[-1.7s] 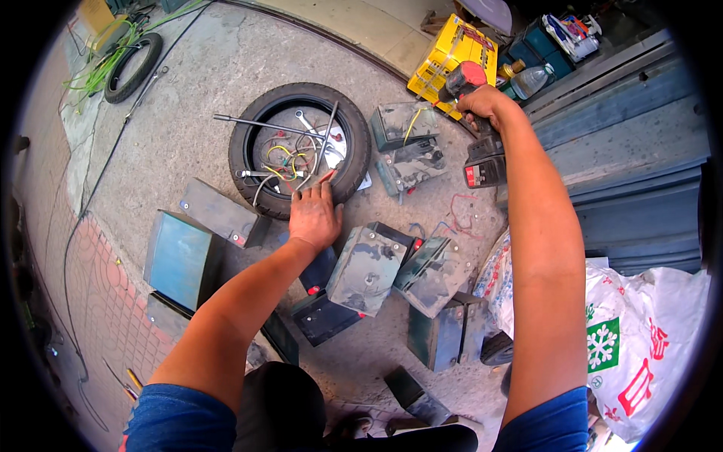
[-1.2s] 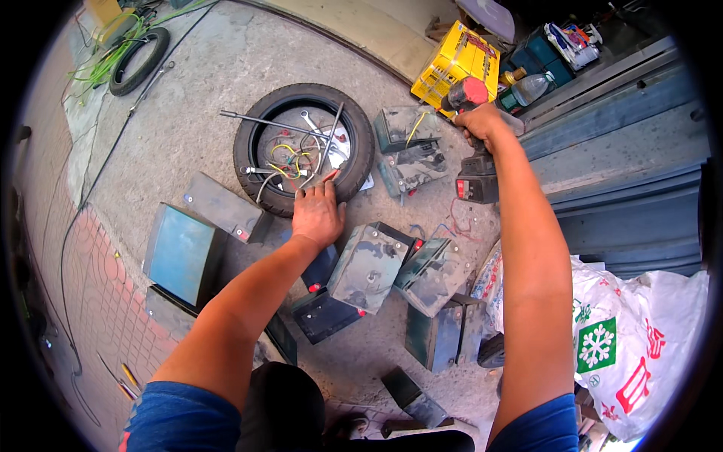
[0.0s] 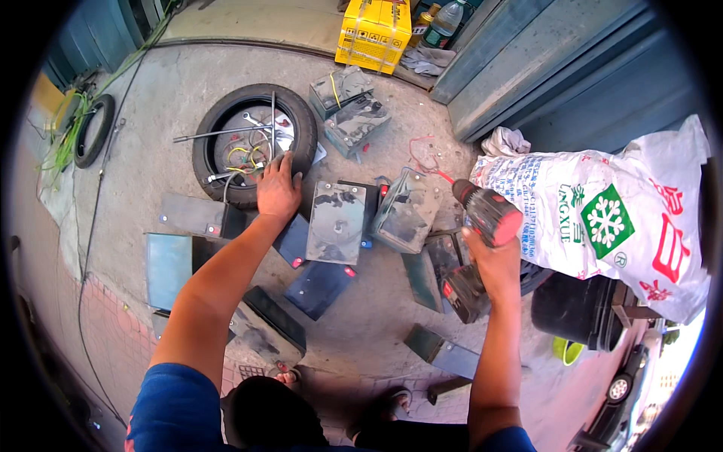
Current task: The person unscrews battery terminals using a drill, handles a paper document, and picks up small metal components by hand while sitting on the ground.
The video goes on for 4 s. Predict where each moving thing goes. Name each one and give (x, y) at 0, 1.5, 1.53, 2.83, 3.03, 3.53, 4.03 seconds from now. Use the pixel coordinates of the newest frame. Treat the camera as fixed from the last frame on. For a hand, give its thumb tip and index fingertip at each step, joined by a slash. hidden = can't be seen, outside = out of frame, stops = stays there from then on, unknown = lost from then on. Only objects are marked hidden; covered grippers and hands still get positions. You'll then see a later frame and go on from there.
red and black cordless drill: (483, 240) (428, 382) (426, 385) (382, 344) (380, 343) (510, 294) (467, 101)
left hand: (298, 176)/(288, 152) (337, 324)/(353, 316) (333, 331)/(349, 324) (323, 304)/(329, 300) (293, 296)/(295, 283) (304, 295)/(312, 282) (363, 207)/(377, 191)
right hand: (470, 234)/(474, 229) (410, 386)/(422, 366) (408, 392)/(419, 369) (387, 360)/(400, 328) (384, 359)/(394, 330) (499, 309)/(519, 273) (458, 101)/(479, 103)

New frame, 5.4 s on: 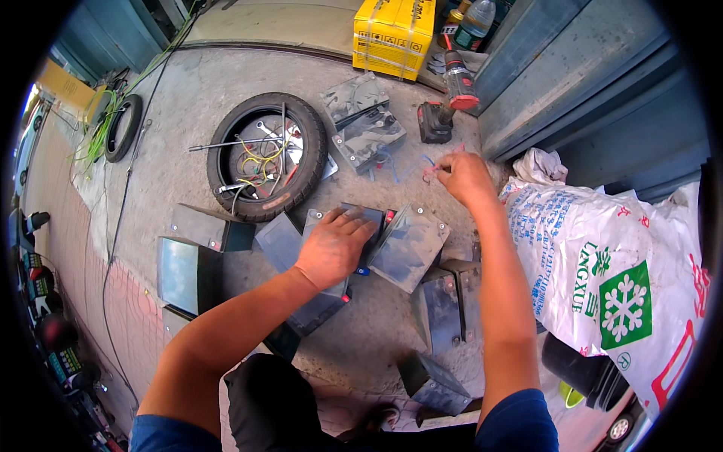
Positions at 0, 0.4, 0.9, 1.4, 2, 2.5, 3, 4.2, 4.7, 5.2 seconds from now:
short red wire: (434, 169) (352, 166) (255, 167) stops
right hand: (435, 173)/(437, 166) (383, 123)/(389, 112) (396, 195)/(385, 180) (384, 198)/(376, 190) (460, 145)/(464, 145) (460, 180)/(464, 177) (461, 190)/(466, 187) (474, 135)/(476, 137) (470, 136)/(471, 140) (475, 145)/(475, 147)

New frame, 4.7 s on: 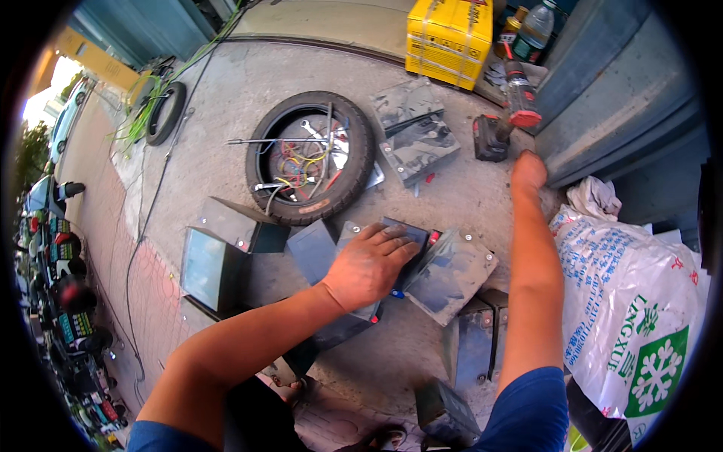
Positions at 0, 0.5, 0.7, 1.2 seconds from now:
small metal screws: hidden (529, 188) (551, 193) (457, 352)
left hand: (396, 262)/(415, 247) (402, 263)/(418, 244) (404, 261)/(418, 241) (431, 342)/(461, 323)
right hand: (524, 156)/(524, 161) (529, 167)/(528, 170) (549, 169)/(543, 170) (475, 323)/(456, 308)

